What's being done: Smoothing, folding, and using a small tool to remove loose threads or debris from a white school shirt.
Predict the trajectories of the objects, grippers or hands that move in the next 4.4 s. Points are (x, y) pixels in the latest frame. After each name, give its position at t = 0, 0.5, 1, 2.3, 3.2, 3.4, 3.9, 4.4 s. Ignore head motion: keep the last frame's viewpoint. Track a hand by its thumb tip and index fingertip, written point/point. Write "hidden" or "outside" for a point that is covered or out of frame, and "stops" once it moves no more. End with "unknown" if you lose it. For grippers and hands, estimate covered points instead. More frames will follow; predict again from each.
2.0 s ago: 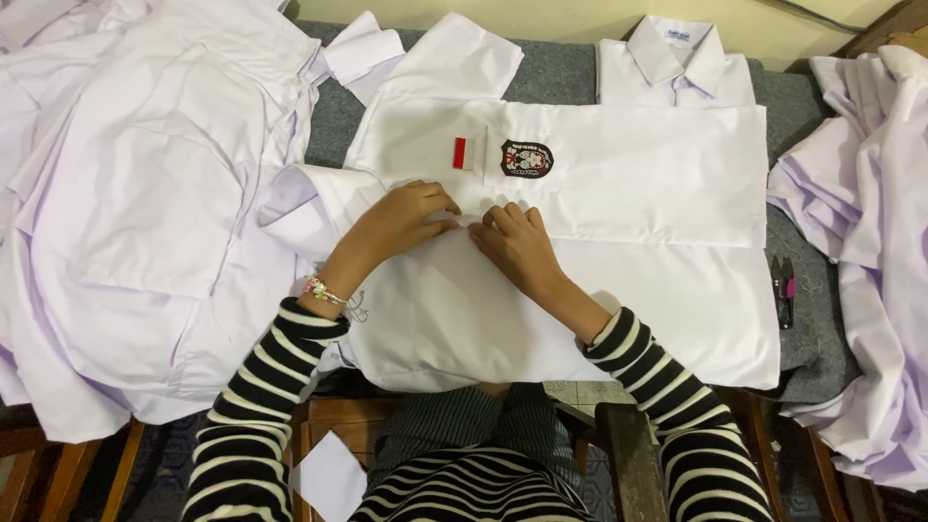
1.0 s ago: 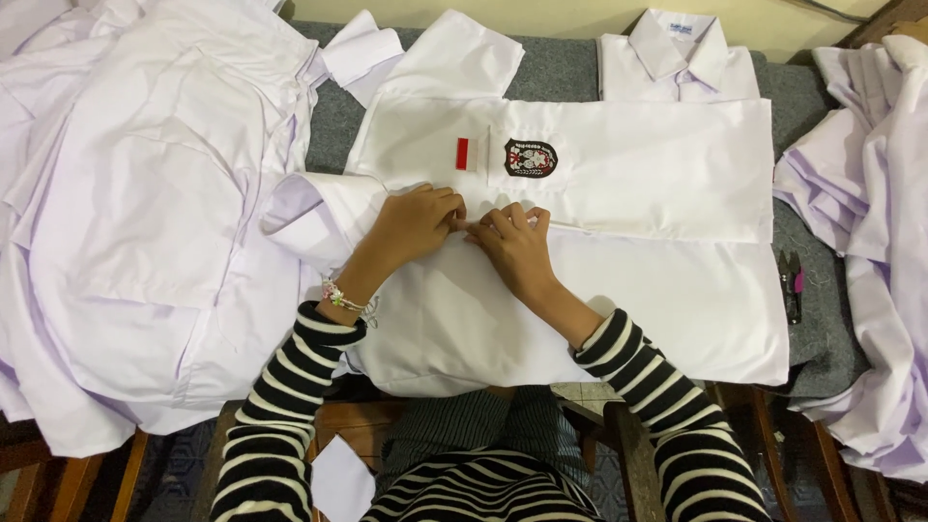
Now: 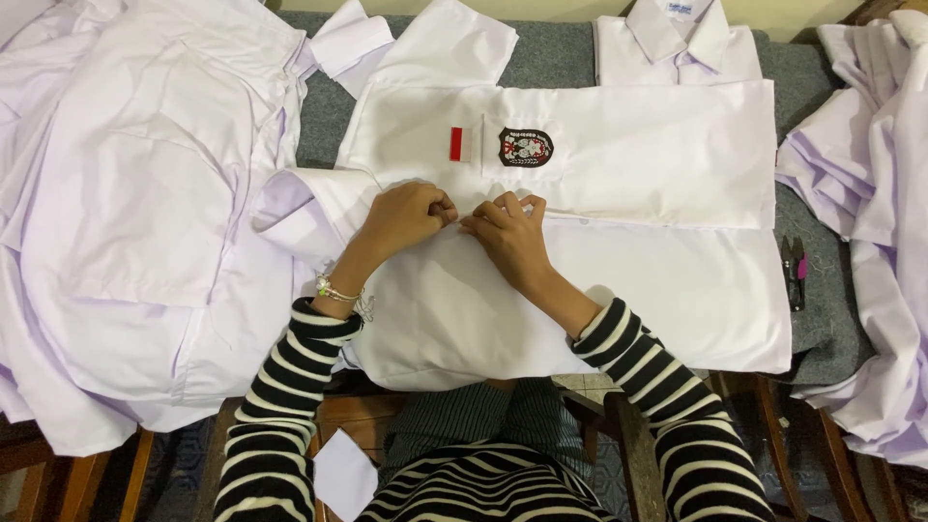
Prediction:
right hand: (464, 224)/(471, 222) (465, 221)/(472, 219) (462, 219)/(465, 202) (462, 219)/(472, 226) (463, 225)/(465, 225) (461, 222)/(461, 220) (461, 220)/(461, 218) (458, 219)/(466, 225)

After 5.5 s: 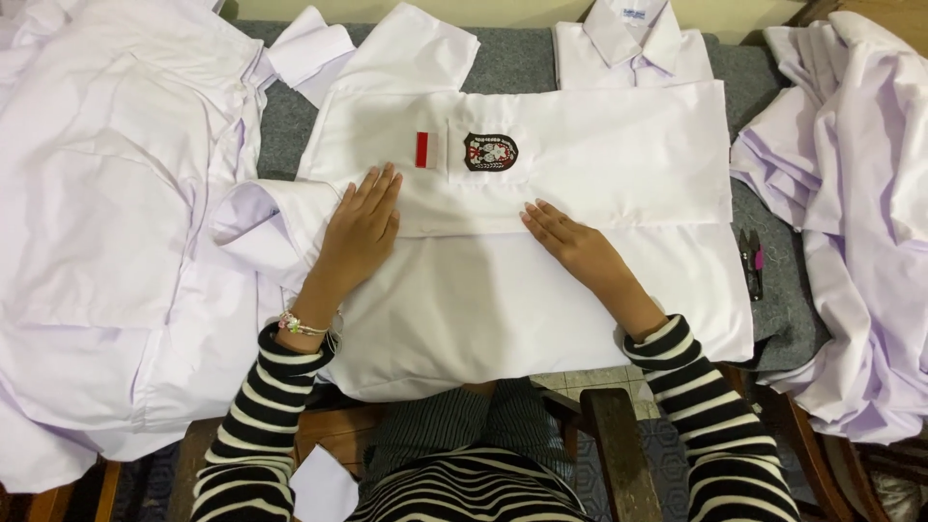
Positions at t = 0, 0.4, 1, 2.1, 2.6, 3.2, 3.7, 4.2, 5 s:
left hand: (393, 212)/(401, 178) (395, 212)/(401, 177) (396, 212)/(402, 178) (394, 212)/(402, 177) (394, 213)/(402, 178) (396, 213)/(403, 179) (472, 237)/(471, 227) (472, 218)/(475, 225) (484, 212)/(479, 224)
right hand: (546, 234)/(523, 216) (624, 226)/(618, 204) (711, 220)/(739, 216) (736, 222)/(719, 210) (718, 199)/(730, 209) (714, 202)/(728, 205) (509, 242)/(509, 240) (500, 231)/(503, 229) (491, 232)/(495, 225)

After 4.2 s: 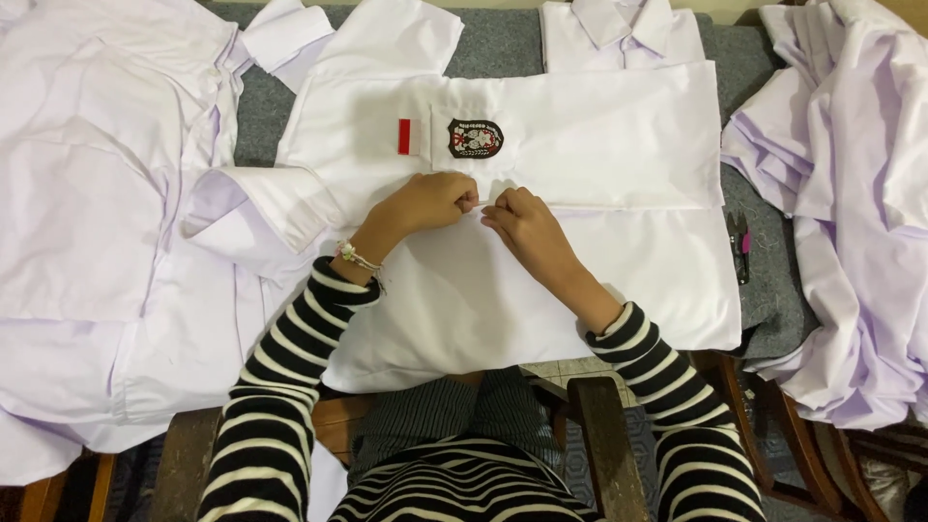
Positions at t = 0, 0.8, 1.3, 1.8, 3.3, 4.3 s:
left hand: (458, 206)/(461, 213) (469, 199)/(465, 212) (477, 200)/(466, 214) (476, 205)/(471, 211) (469, 223)/(466, 224) (465, 223)/(455, 213)

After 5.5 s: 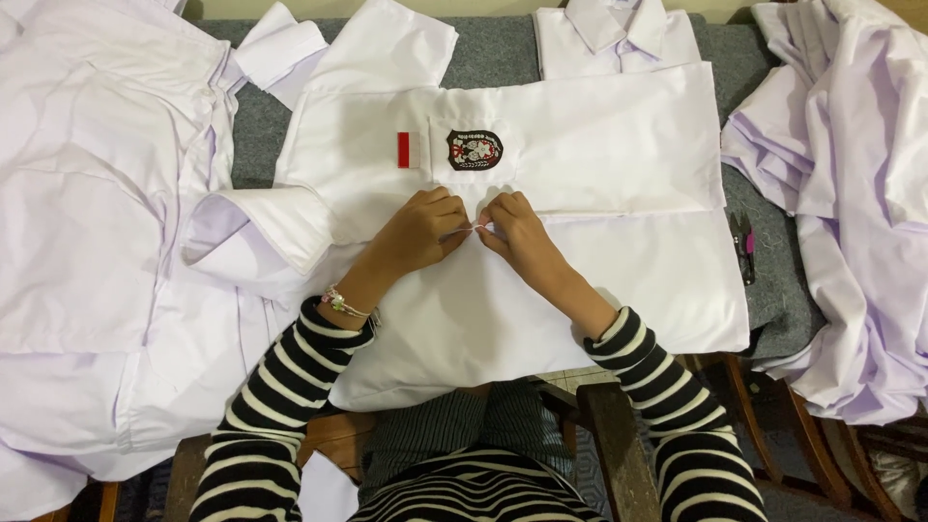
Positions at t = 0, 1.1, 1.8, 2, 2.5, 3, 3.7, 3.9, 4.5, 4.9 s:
left hand: (468, 232)/(464, 231) (467, 233)/(460, 232) (461, 215)/(454, 221) (459, 213)/(451, 218) (466, 231)/(463, 227) (466, 232)/(459, 228) (449, 210)/(455, 181) stops
right hand: (480, 231)/(485, 228) (480, 228)/(483, 233) (483, 229)/(483, 223) (483, 227)/(482, 223) (486, 231)/(483, 227) (485, 228)/(489, 227) (547, 230)/(525, 210) (580, 227)/(567, 205) (701, 184)/(724, 192) (686, 195)/(709, 194)

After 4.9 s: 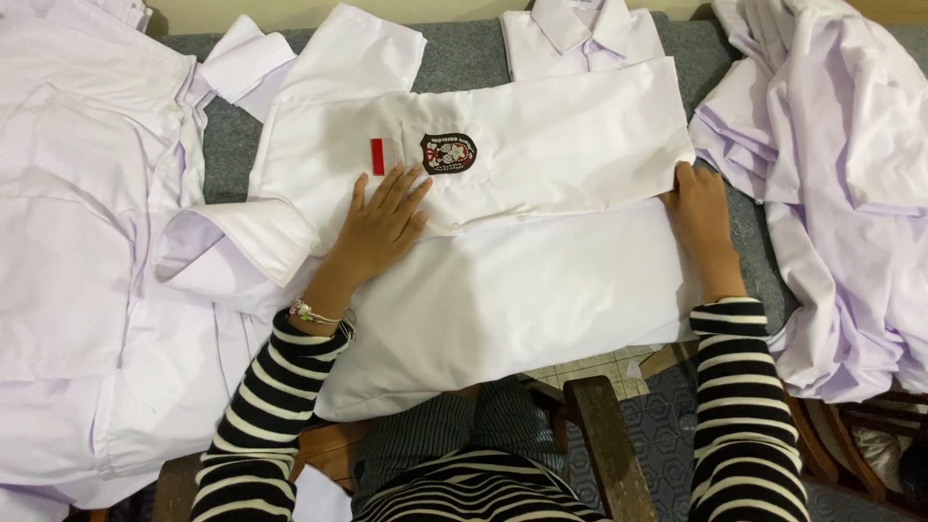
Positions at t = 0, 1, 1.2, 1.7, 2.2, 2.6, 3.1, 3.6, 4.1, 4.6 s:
left hand: (424, 214)/(431, 183) (436, 226)/(432, 185) (444, 225)/(457, 185) (516, 216)/(511, 217) (504, 208)/(506, 220) (500, 208)/(506, 220) (503, 206)/(509, 219) (508, 203)/(506, 214) (508, 206)/(508, 215) (514, 208)/(513, 214)
right hand: (657, 188)/(678, 186) (691, 177)/(693, 181) (698, 188)/(686, 170) (532, 220)/(531, 216) (524, 226)/(528, 220) stops

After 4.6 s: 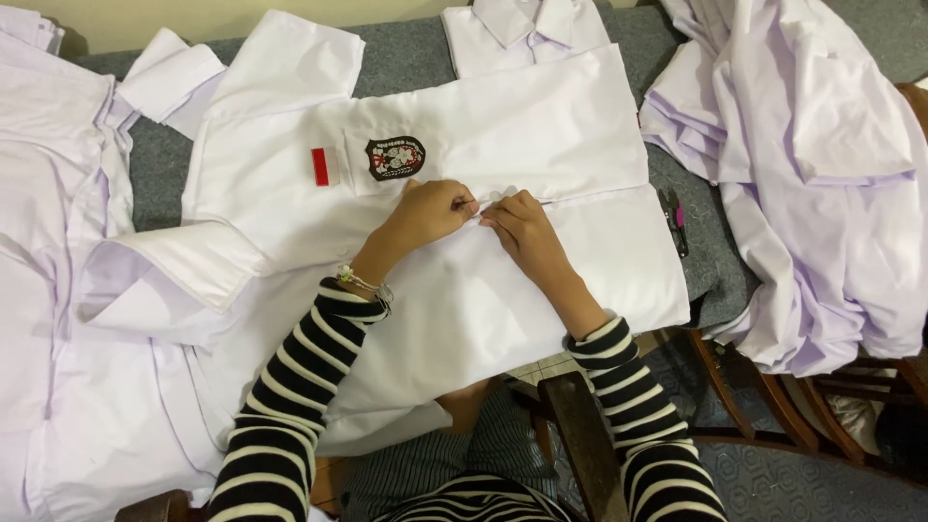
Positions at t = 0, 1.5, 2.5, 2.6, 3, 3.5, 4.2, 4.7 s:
right hand: (484, 220)/(481, 221) (484, 217)/(485, 214) (483, 218)/(482, 221) (482, 219)/(482, 222) (477, 222)/(485, 228) (475, 222)/(484, 226) (558, 216)/(543, 197) (517, 223)/(515, 220)

